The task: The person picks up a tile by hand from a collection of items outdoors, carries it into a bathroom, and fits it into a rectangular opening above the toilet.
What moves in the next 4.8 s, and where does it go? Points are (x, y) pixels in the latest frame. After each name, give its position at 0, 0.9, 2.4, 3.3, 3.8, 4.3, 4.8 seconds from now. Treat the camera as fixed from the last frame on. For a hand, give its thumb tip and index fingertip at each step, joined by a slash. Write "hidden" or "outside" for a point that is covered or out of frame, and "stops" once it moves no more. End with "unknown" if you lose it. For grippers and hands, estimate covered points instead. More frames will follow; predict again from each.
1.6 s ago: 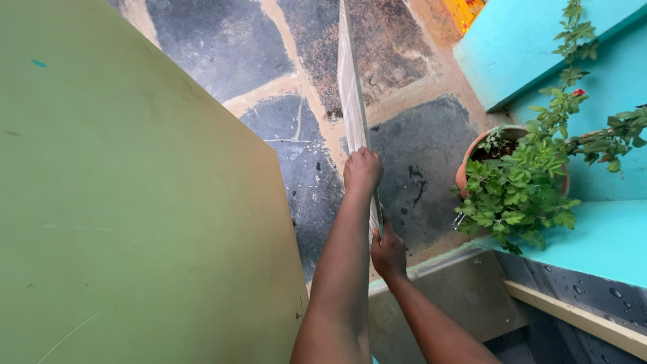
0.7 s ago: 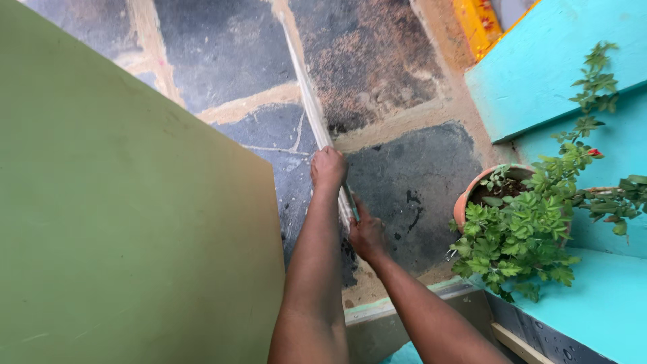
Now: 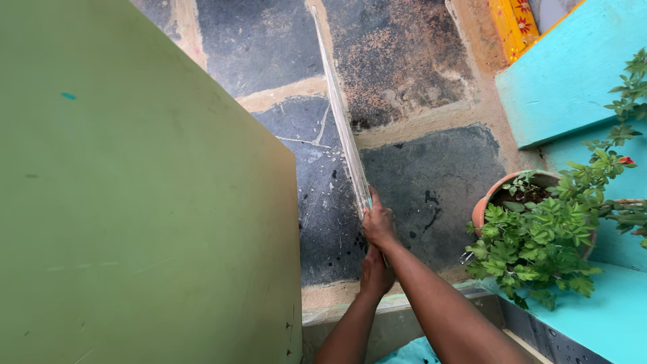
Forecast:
large beige ceramic tile: (349, 152) (367, 77) outside outside outside outside outside
left hand: (400, 260)/(380, 235) (388, 100)/(374, 98) outside outside outside (360, 28)/outside (349, 27)/outside
right hand: (366, 209)/(371, 184) (367, 170)/(387, 129) outside outside outside outside outside

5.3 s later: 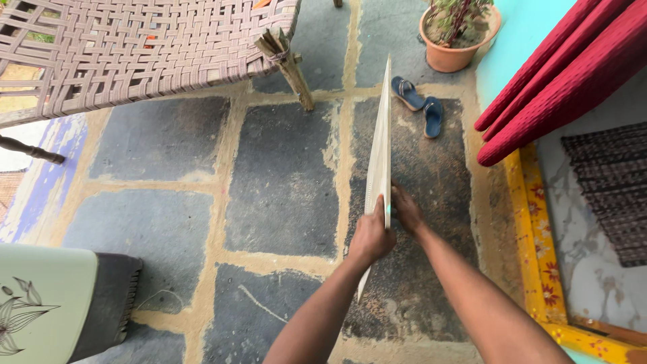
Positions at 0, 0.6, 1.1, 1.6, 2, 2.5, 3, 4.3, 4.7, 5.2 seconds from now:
large beige ceramic tile: (379, 177) (391, 125) (379, 76) (378, 61) (380, 60) (380, 52) (380, 47) outside outside outside
left hand: (387, 230)/(376, 193) (409, 63)/(399, 58) (366, 91)/(362, 83) (392, 112)/(378, 95) (394, 99)/(380, 86) (393, 101)/(383, 74) (386, 74)/(378, 57) outside outside outside
right hand: (393, 186)/(387, 175) (383, 153)/(398, 140) (385, 80)/(395, 68) (386, 42)/(391, 34) (386, 39)/(387, 32) (398, 104)/(400, 92) (383, 141)/(389, 108) outside outside outside

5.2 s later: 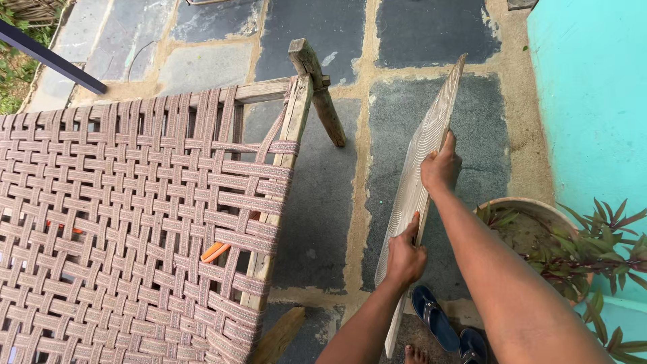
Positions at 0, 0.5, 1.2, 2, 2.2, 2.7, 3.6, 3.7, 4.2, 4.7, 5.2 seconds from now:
large beige ceramic tile: (414, 192) (414, 189) (408, 212) (409, 210) (418, 206) (444, 134) (461, 73) (457, 63) (464, 16) (457, 12) (454, 9)
left hand: (419, 250)/(414, 211) (420, 241)/(414, 207) (401, 304)/(400, 278) (406, 320)/(399, 301) (415, 315)/(404, 300) (442, 201)/(433, 191) outside outside/(492, 5) (447, 76)/(451, 40) (462, 38)/(462, 6) (454, 29)/(454, 6)
right hand: (436, 153)/(450, 132) (430, 154)/(443, 132) (406, 243)/(427, 217) (401, 285)/(420, 253) (410, 283)/(430, 252) (451, 143)/(442, 145) (447, 102)/(465, 84) (449, 83)/(467, 64) (470, 17)/outside outside outside

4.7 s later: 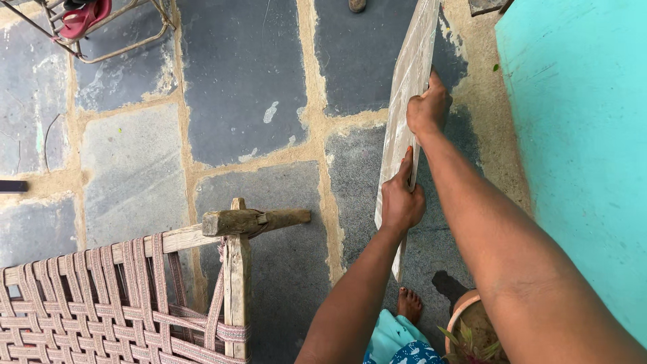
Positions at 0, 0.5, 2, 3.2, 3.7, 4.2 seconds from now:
large beige ceramic tile: (404, 136) (401, 123) (418, 44) outside outside outside
left hand: (414, 188)/(408, 143) (403, 171)/(399, 132) (432, 1)/outside outside outside outside
right hand: (418, 97)/(421, 62) (411, 87)/(415, 55) (400, 98)/(420, 73) outside outside outside

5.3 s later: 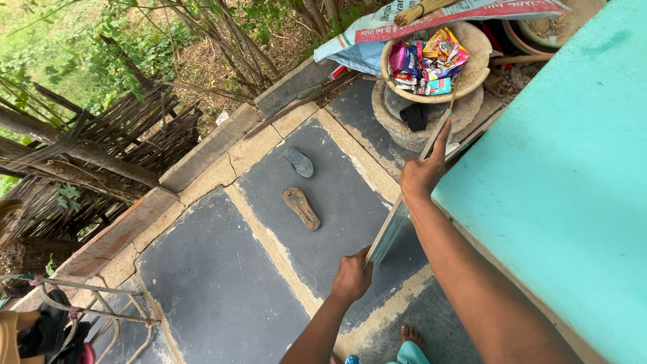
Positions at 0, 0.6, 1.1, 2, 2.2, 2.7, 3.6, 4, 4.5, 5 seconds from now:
large beige ceramic tile: (397, 212) (392, 234) (412, 227) (422, 207) (424, 205) (427, 197) (421, 211) (420, 206) (409, 203) (414, 217)
left hand: (370, 263)/(372, 245) (350, 315)/(352, 302) (357, 326)/(360, 313) (358, 313)/(358, 307) (363, 309)/(360, 305) (374, 296)/(369, 290) (386, 283)/(385, 270) (372, 288)/(374, 275) (375, 276)/(372, 258) (390, 297)/(387, 288)
right hand: (416, 165)/(452, 120) (428, 162)/(463, 117) (446, 168)/(484, 124) (451, 162)/(484, 130) (455, 158)/(479, 131) (456, 158)/(477, 140) (415, 223)/(442, 206) (407, 223)/(432, 207) (400, 217)/(421, 205) (413, 233)/(426, 230)

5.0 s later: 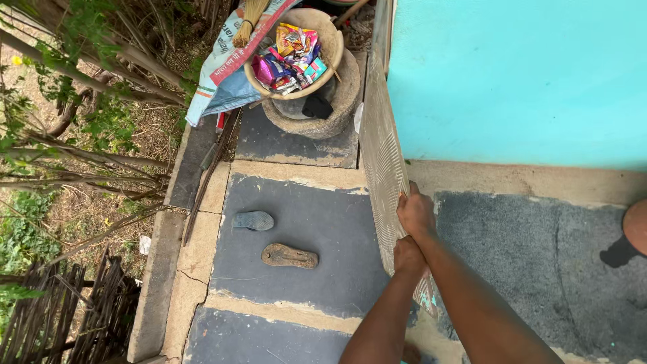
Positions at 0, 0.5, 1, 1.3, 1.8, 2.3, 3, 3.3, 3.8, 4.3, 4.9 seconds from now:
large beige ceramic tile: (389, 182) (390, 180) (385, 182) (385, 181) (383, 176) (389, 174) (378, 184) (374, 179) (379, 190) (374, 197) (367, 187)
left hand: (429, 260)/(419, 256) (422, 268)/(410, 252) (385, 262)/(373, 240) (324, 202)/(317, 187) (359, 163)/(348, 129) (367, 128)/(358, 95) (371, 94)/(361, 58) (368, 85)/(366, 56) (367, 81)/(363, 61) (365, 58)/(355, 73) (368, 39)/(362, 61)
right hand: (402, 194)/(408, 184) (399, 195)/(406, 185) (402, 198)/(411, 190) (408, 199)/(419, 196) (404, 203)/(419, 196) (399, 202)/(411, 204) (386, 212)/(399, 212) (384, 200)/(396, 203) (438, 334)/(424, 319) (422, 354)/(406, 340) (396, 363)/(388, 350)

